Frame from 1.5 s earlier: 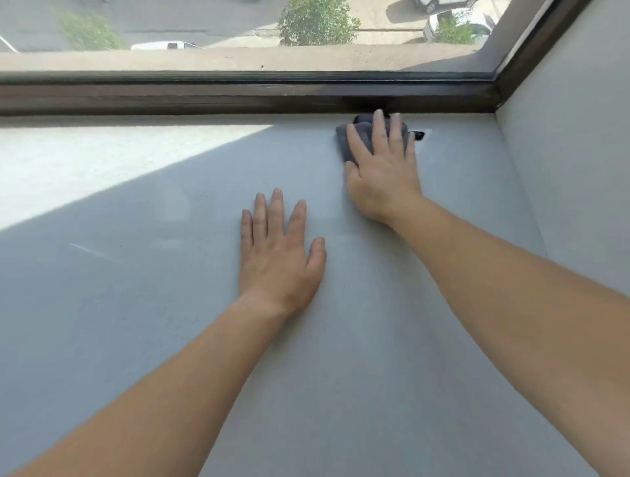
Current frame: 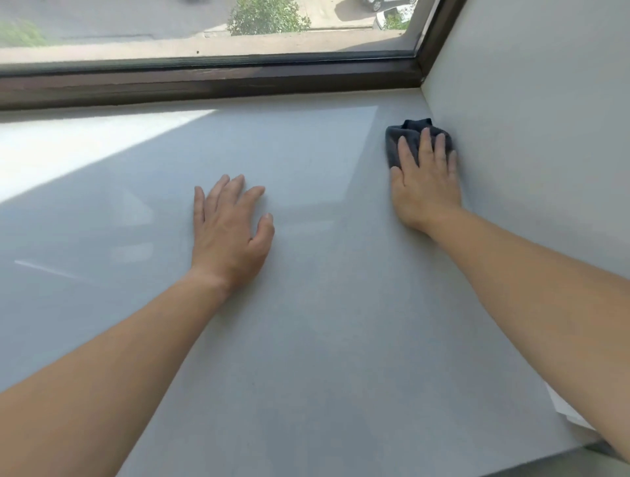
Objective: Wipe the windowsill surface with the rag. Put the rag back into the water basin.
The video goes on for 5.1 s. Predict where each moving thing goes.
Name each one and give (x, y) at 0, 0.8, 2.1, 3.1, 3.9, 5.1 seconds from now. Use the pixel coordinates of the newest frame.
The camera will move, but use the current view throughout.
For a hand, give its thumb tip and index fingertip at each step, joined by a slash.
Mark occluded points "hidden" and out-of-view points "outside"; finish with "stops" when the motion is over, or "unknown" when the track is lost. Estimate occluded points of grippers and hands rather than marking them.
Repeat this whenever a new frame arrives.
dark gray rag: (417, 146) (436, 218) (514, 386) (374, 461) outside hidden
left hand: (264, 215)/(260, 190) (296, 289)/(284, 241) (295, 417)/(287, 353) (360, 440)/(353, 380) unknown
right hand: (398, 167)/(409, 138) (419, 247)/(423, 211) (490, 427)/(498, 373) outside/(414, 444) outside unknown

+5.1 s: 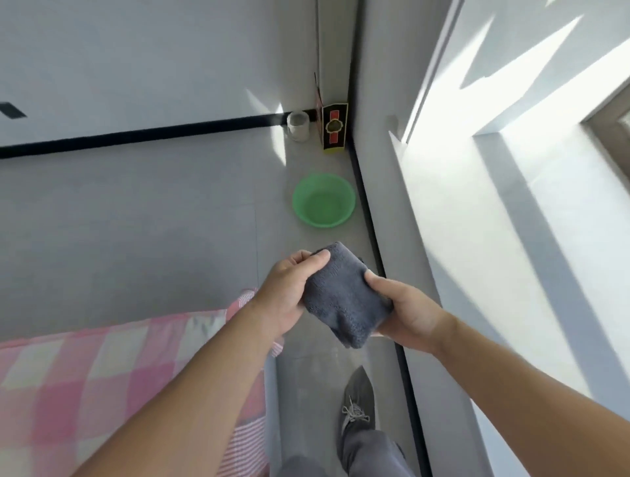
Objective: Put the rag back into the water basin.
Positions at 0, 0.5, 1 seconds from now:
dark gray rag: (345, 294) (289, 159) (303, 142)
left hand: (330, 256)/(320, 266) (275, 139)/(274, 143) (296, 126)/(293, 129)
right hand: (363, 272)/(342, 283) (300, 155)/(296, 159) (311, 148)/(314, 148)

